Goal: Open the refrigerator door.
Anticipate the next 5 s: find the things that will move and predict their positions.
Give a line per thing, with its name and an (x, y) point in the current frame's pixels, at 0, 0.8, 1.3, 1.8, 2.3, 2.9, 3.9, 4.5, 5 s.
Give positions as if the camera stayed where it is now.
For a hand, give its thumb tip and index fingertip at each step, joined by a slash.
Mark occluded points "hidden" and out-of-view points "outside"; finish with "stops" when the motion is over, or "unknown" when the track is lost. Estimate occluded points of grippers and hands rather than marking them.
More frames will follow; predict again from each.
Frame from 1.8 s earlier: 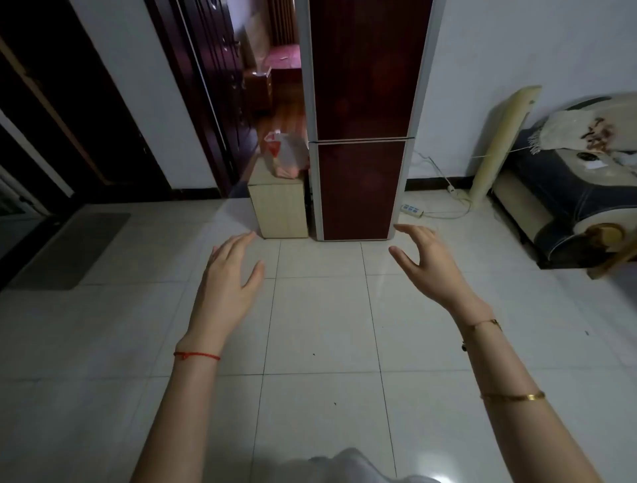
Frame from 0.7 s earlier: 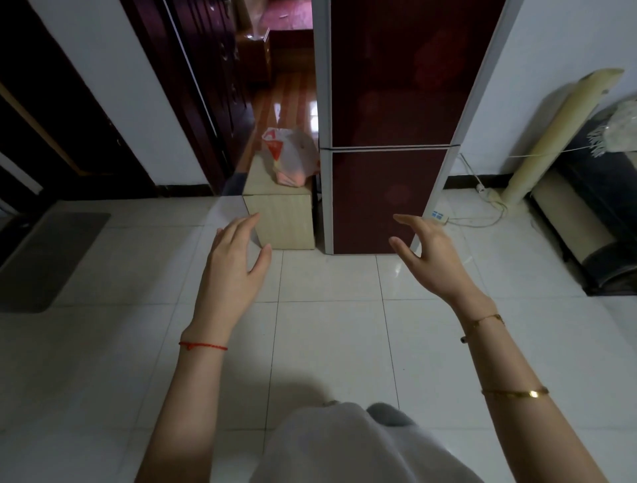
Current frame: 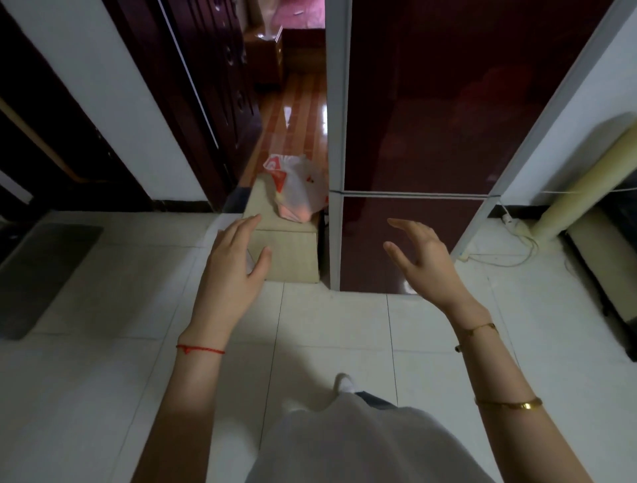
maroon upper refrigerator door: (448, 85) (448, 85) (448, 85) (448, 85) (448, 85) (486, 20) (469, 64) (578, 100) outside
left hand: (267, 246)/(259, 214) (248, 142)/(242, 121) (236, 124)/(238, 108) (260, 114)/(264, 93) (318, 95)/(315, 75) (329, 99)/(325, 81) (336, 98)/(348, 68) (418, 146)/(446, 93) (557, 181)/(598, 142)
right hand: (387, 245)/(389, 223) (322, 146)/(326, 133) (296, 138)/(306, 125) (306, 103)/(320, 86) (326, 21)/outside (328, 7)/outside (366, 61)/outside (539, 141)/(621, 63) outside

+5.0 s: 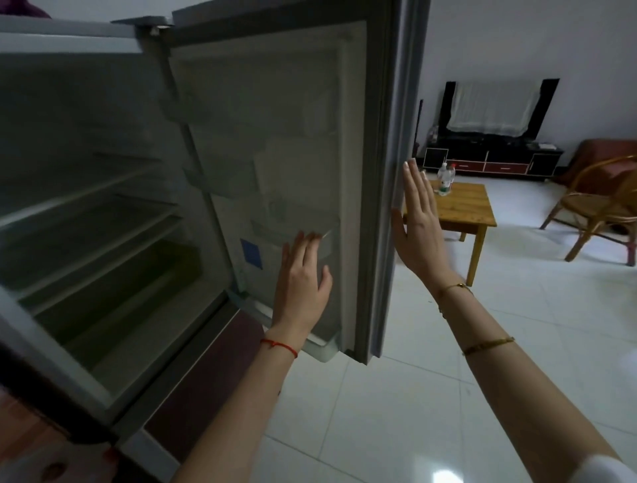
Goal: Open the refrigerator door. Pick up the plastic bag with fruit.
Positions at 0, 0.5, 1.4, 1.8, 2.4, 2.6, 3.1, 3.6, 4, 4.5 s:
maroon upper refrigerator door: (294, 184) (323, 159) (305, 131) (299, 130) (322, 130) (332, 129) (368, 143) stops
left hand: (324, 264)/(317, 234) (367, 230)/(364, 200) (375, 188)/(374, 168) (370, 180)/(366, 160) (374, 162)/(368, 146) (376, 165)/(369, 147) (363, 201)/(348, 186) (359, 295)/(337, 285) (325, 375)/(293, 373) outside
right hand: (398, 205)/(409, 168) (418, 167)/(425, 138) (390, 130)/(391, 119) (374, 124)/(374, 118) (372, 127)/(370, 116) (377, 132)/(377, 117) (387, 166)/(379, 149) (374, 226)/(357, 214) (337, 279)/(317, 267) (248, 360)/(224, 348)

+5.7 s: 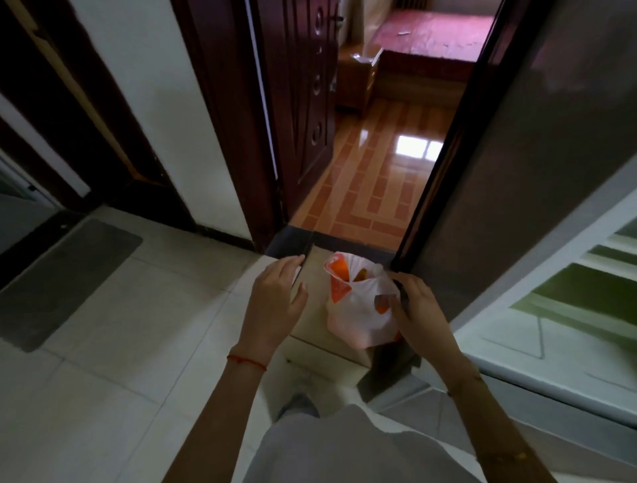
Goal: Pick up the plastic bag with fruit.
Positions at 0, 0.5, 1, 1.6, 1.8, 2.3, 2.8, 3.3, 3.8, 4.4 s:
white plastic bag with red print: (360, 302) (360, 302) (360, 302) (360, 302) (360, 302) (360, 302) (356, 295) (348, 302) (321, 324) (306, 367)
left hand: (305, 283)/(301, 257) (335, 244)/(341, 239) (355, 261)/(357, 262) (354, 279)/(362, 265) (353, 282)/(366, 266) (369, 267)/(369, 266) (363, 263)/(361, 264) (361, 251)/(360, 243) (334, 262)/(339, 272) (328, 347)/(344, 336)
right hand: (388, 294)/(390, 274) (385, 276)/(390, 261) (385, 283)/(388, 281) (386, 283)/(386, 283) (383, 281)/(383, 280) (377, 274)/(379, 263) (373, 260)/(371, 262) (367, 243)/(369, 247) (336, 263)/(342, 274) (350, 327)/(351, 326)

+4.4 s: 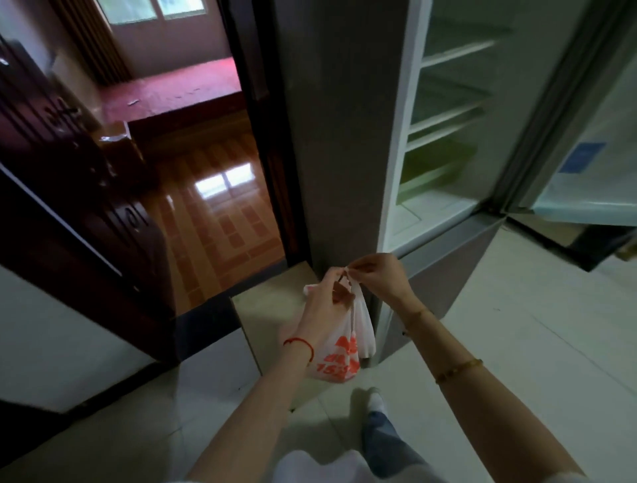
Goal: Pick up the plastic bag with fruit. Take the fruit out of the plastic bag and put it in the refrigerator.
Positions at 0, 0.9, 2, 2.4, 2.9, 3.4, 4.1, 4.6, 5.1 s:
white plastic bag with red print: (338, 339) (457, 303) (470, 180) (463, 170) (465, 174) (467, 204) (469, 211) (470, 210) (455, 201)
orange: hidden (553, 271) (581, 103) (566, 81) (572, 104) (576, 124) (567, 117) stops
left hand: (353, 286)/(353, 273) (473, 225)/(480, 213) (461, 99)/(467, 94) (443, 93)/(456, 85) (440, 109)/(447, 105) (458, 161)/(458, 136) (470, 160)/(460, 134) (477, 154)/(467, 124) (464, 150)/(456, 118)
right hand: (348, 270)/(346, 270) (535, 235)/(527, 231) (536, 85)/(531, 84) (516, 69)/(515, 69) (512, 74)/(516, 73) (507, 125)/(500, 123) (506, 160)/(505, 160) (518, 189)/(512, 192) (489, 200)/(480, 164)

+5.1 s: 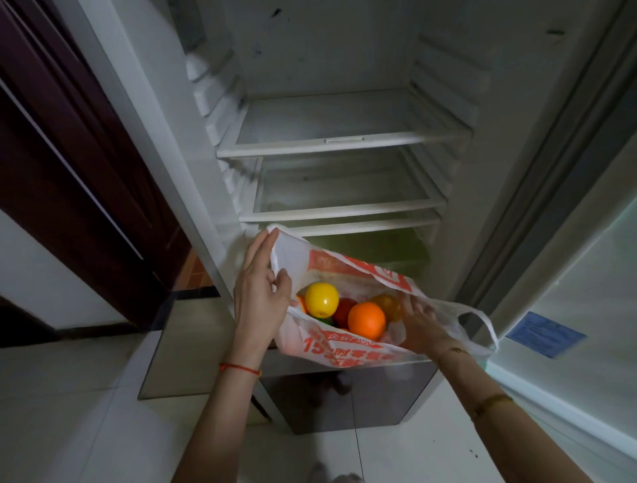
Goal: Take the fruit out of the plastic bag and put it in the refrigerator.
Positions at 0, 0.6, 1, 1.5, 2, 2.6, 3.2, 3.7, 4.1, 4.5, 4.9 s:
white plastic bag with red print: (353, 314) (344, 294) (354, 312) (366, 327) (357, 311) (354, 311) (352, 317) (346, 317) stops
orange: (366, 321) (366, 321) (366, 321) (366, 321) (366, 321) (362, 309) (357, 264) (332, 151) (276, 95) (262, 112) (264, 113)
left hand: (282, 270)/(277, 228) (265, 262)/(254, 224) (294, 292)/(288, 251) (315, 293)/(308, 253) (303, 279)/(295, 237) (303, 278)/(295, 237) (300, 272)/(291, 234) (294, 271)/(286, 233) (296, 268)/(286, 230) (294, 270)/(285, 231) (293, 274)/(285, 233)
right hand: (384, 335)/(392, 284) (371, 305)/(381, 252) (382, 276)/(379, 269) (413, 316)/(400, 291) (392, 312)/(389, 278) (350, 325)/(366, 284) (353, 274)/(365, 251) (322, 175)/(346, 129) (266, 111)/(290, 58) (252, 123)/(277, 77) (316, 175)/(325, 187)

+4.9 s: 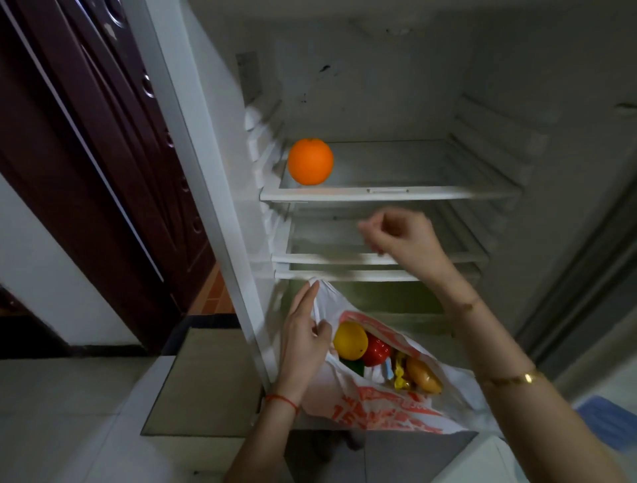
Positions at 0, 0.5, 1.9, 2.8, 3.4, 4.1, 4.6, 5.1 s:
yellow apple: (350, 341) (350, 341) (396, 185) (362, 163) stops
small clear water bottle: (438, 407) (438, 407) (438, 407) (438, 407) (438, 407) (410, 393) (416, 364) (554, 409)
left hand: (324, 323)/(319, 279) (325, 331)/(319, 289) (330, 317)/(324, 275) (337, 317)/(329, 276) (342, 327)/(334, 284) (340, 329)/(333, 286) (341, 320)/(335, 278) (356, 315)/(352, 276)
right hand: (361, 227)/(368, 239) (395, 371)/(385, 363) (383, 210)/(415, 176) (387, 195)/(404, 193) (448, 413)/(447, 402) (435, 377)/(437, 366) (435, 335)/(442, 317) (594, 377)/(598, 342)

